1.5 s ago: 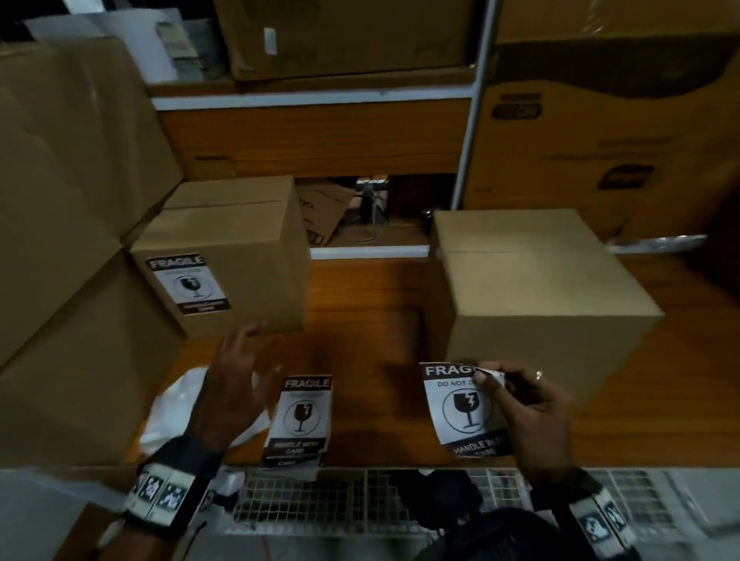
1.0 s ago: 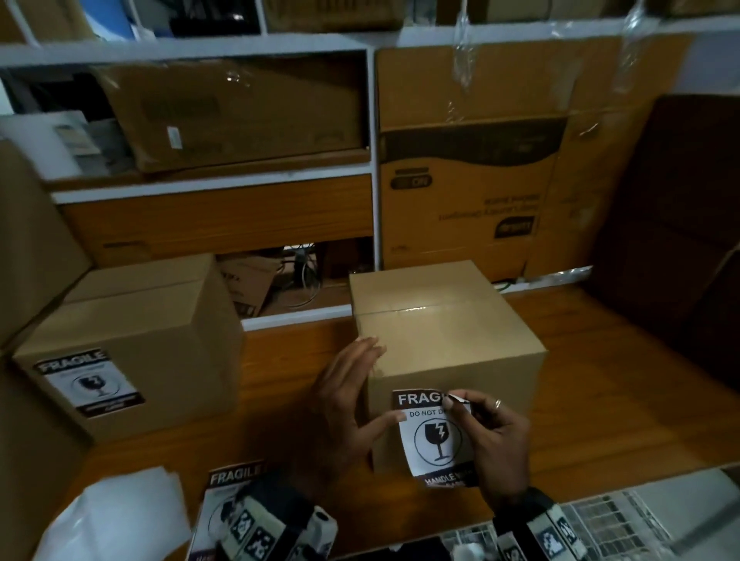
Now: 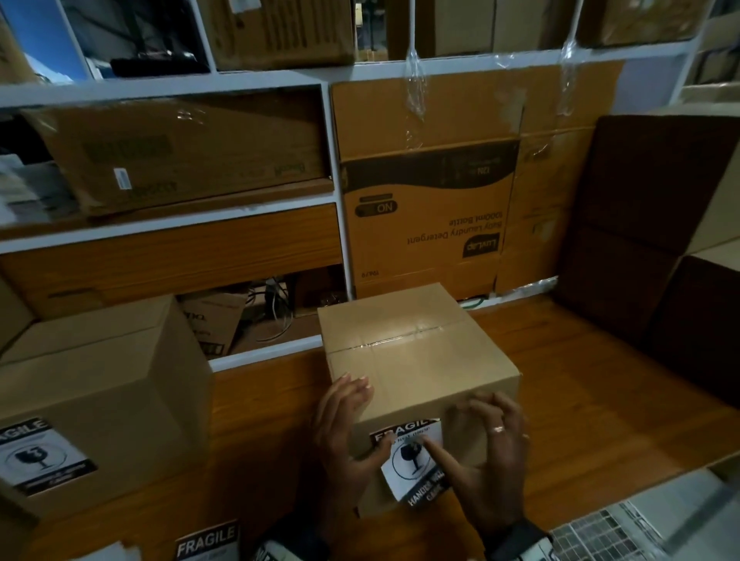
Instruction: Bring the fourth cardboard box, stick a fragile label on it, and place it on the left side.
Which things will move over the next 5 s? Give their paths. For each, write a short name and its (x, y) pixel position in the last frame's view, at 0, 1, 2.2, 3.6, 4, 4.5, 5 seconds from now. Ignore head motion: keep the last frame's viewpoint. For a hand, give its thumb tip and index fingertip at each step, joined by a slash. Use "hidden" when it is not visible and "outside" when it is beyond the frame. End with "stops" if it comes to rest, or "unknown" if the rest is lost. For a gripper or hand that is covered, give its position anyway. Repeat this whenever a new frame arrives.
taped brown cardboard box: (416, 382) (420, 376) (418, 373) (415, 377) (413, 373) (415, 376) (353, 329)
black and white fragile label: (410, 460) (405, 442) (405, 437) (406, 435) (406, 431) (406, 427) (337, 398)
left hand: (394, 433)/(374, 388) (388, 486)/(357, 389) (397, 480)/(351, 391) (406, 446)/(361, 387) (415, 483)/(358, 389) (379, 440)/(361, 373) (304, 411)/(285, 344)
right hand: (422, 444)/(457, 407) (428, 447)/(455, 372) (424, 442)/(454, 372) (424, 429)/(449, 368) (426, 457)/(450, 372) (467, 424)/(481, 352) (412, 391)/(428, 313)

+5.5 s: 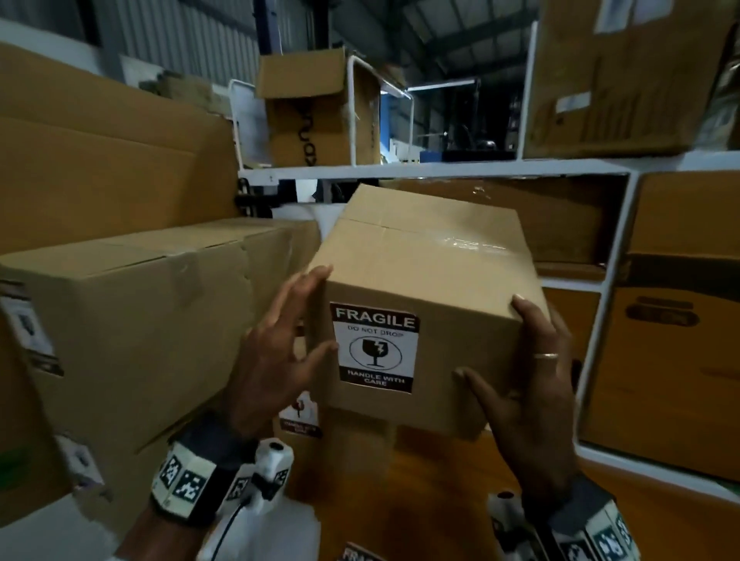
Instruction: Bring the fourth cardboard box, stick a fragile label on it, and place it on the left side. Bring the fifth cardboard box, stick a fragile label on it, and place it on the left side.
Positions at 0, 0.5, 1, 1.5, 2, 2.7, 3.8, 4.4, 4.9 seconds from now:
taped brown cardboard box: (425, 307) (343, 307) (325, 289) stops
black and white fragile label: (375, 348) (301, 308) (292, 294) stops
left hand: (340, 346)/(319, 265) (285, 364)/(262, 310) (309, 415)/(273, 349) outside outside unknown
right hand: (464, 375)/(520, 303) (369, 383)/(370, 322) (368, 425)/(364, 362) outside unknown

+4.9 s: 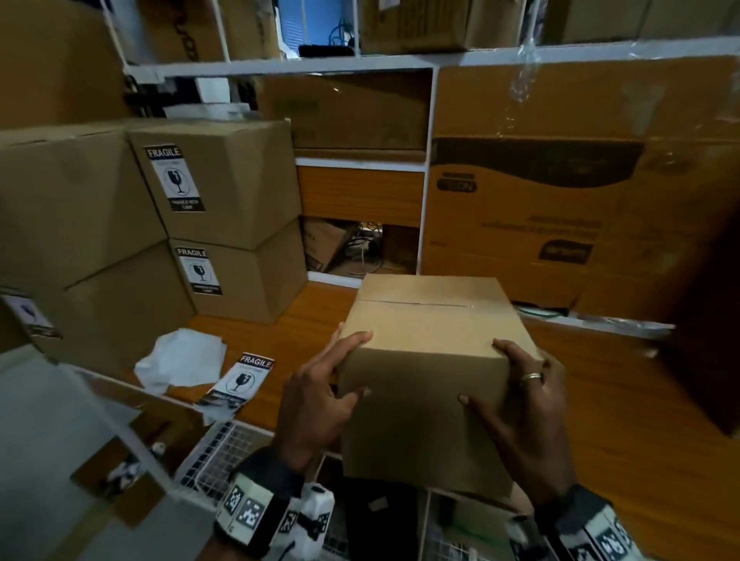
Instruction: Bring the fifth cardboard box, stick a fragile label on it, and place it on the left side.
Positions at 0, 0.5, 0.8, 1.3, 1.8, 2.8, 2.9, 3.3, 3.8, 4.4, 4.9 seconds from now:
taped brown cardboard box: (434, 370) (405, 334) (409, 327) (416, 328) stops
black and white fragile label: (239, 383) (239, 383) (239, 383) (239, 383) (242, 381) (252, 372) (249, 366) (248, 393) (309, 411) (298, 390) (282, 406)
left hand: (370, 394)/(368, 329) (338, 354)/(345, 311) (341, 339)/(347, 296) (243, 358)/(246, 325) (216, 380)/(222, 355) (217, 370)/(225, 359) (217, 346)/(222, 342) (255, 350)/(248, 368) (303, 382)/(304, 390) (289, 360)/(286, 366) (279, 366)/(283, 363)
right hand: (464, 403)/(496, 345) (430, 373)/(447, 332) (429, 367)/(447, 326) (330, 360)/(348, 336) (245, 371)/(271, 340) (272, 348)/(259, 342) (270, 348)/(259, 340) (271, 374)/(263, 365) (313, 380)/(316, 387) (309, 395)/(308, 389) (291, 399)/(295, 356)

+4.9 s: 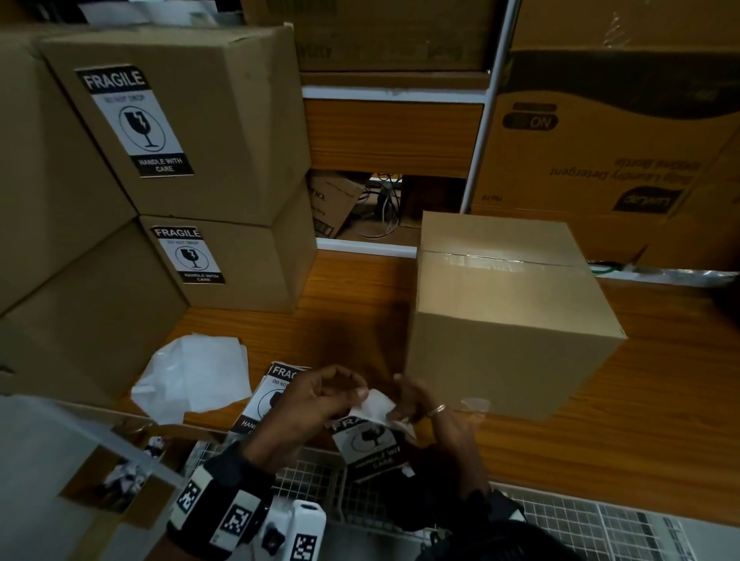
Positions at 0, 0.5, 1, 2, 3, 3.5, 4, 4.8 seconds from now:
black and white fragile label: (370, 440) (365, 421) (361, 409) (351, 442) (331, 445) (322, 442) (301, 432) (274, 473)
white label backing paper: hidden hidden hidden hidden (326, 401) (303, 401) (316, 383) (247, 339)
left hand: (366, 395)/(364, 387) (352, 406)/(360, 403) (350, 377)/(360, 380) (336, 414)/(341, 399) (315, 372)/(342, 378) (314, 400)/(322, 385) (304, 372)/(312, 355) (227, 326)/(235, 311)
right hand: (387, 434)/(393, 383) (372, 443)/(367, 431) (378, 422)/(377, 418) (357, 434)/(357, 423) (354, 444)/(350, 423) (359, 417)/(405, 342) (338, 439)/(324, 431) (327, 422)/(316, 412)

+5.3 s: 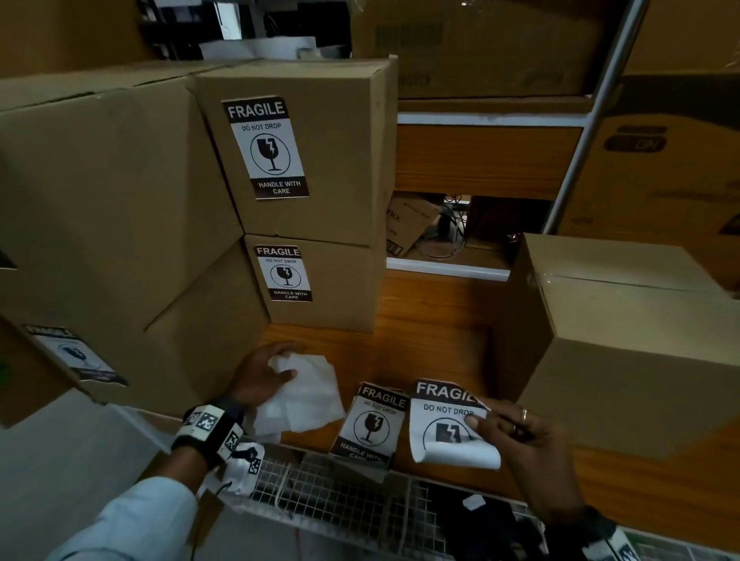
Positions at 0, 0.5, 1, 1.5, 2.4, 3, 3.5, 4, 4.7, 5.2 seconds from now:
black and white fragile label: (451, 425) (488, 433) (583, 422) (601, 395) (599, 390) (592, 386) (586, 382) (591, 381) (601, 385) (604, 381)
white label backing paper: (303, 387) (304, 391) (270, 391) stops
left hand: (295, 370)/(299, 347) (304, 374)/(294, 363) (465, 373)/(454, 357) (596, 361)/(582, 321) (588, 351)/(571, 324) (576, 399)/(568, 323) (561, 402)/(563, 325) (607, 411)/(563, 323) (595, 360)/(566, 324) (554, 342)/(568, 314)
right hand: (476, 423)/(475, 425) (513, 420)/(511, 415) (620, 408)/(611, 403) (638, 387)/(632, 386) (635, 359)/(648, 338) (618, 379)/(657, 333) (596, 375)/(653, 331) (600, 405)/(663, 342) (641, 366)/(667, 338) (701, 373)/(715, 337)

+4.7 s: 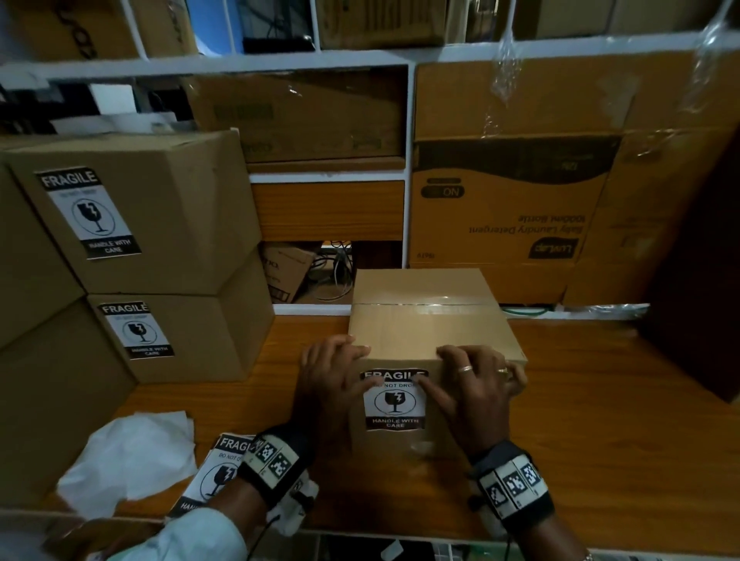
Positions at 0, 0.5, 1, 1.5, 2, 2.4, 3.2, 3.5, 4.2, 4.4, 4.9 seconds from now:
taped brown cardboard box: (430, 356) (428, 359) (421, 355) (329, 306) (289, 299) (283, 296) (291, 310) (291, 310) hidden hidden hidden
black and white fragile label: (394, 399) (394, 395) (383, 393) (294, 344) (260, 328) (255, 325) (260, 327) (260, 327) hidden hidden hidden
left hand: (383, 377)/(363, 347) (346, 365)/(358, 338) (340, 356)/(345, 338) (258, 342)/(245, 298) (223, 315)/(225, 293) (219, 315)/(219, 294) (381, 436)/(388, 413) (508, 513)/(520, 487) (739, 379)/outside outside outside
right hand: (421, 376)/(443, 349) (473, 376)/(472, 344) (467, 400)/(478, 341) (376, 343)/(383, 290) (332, 326)/(336, 284) (326, 322)/(331, 282) (445, 456)/(450, 458) (607, 548)/(614, 543) outside outside outside

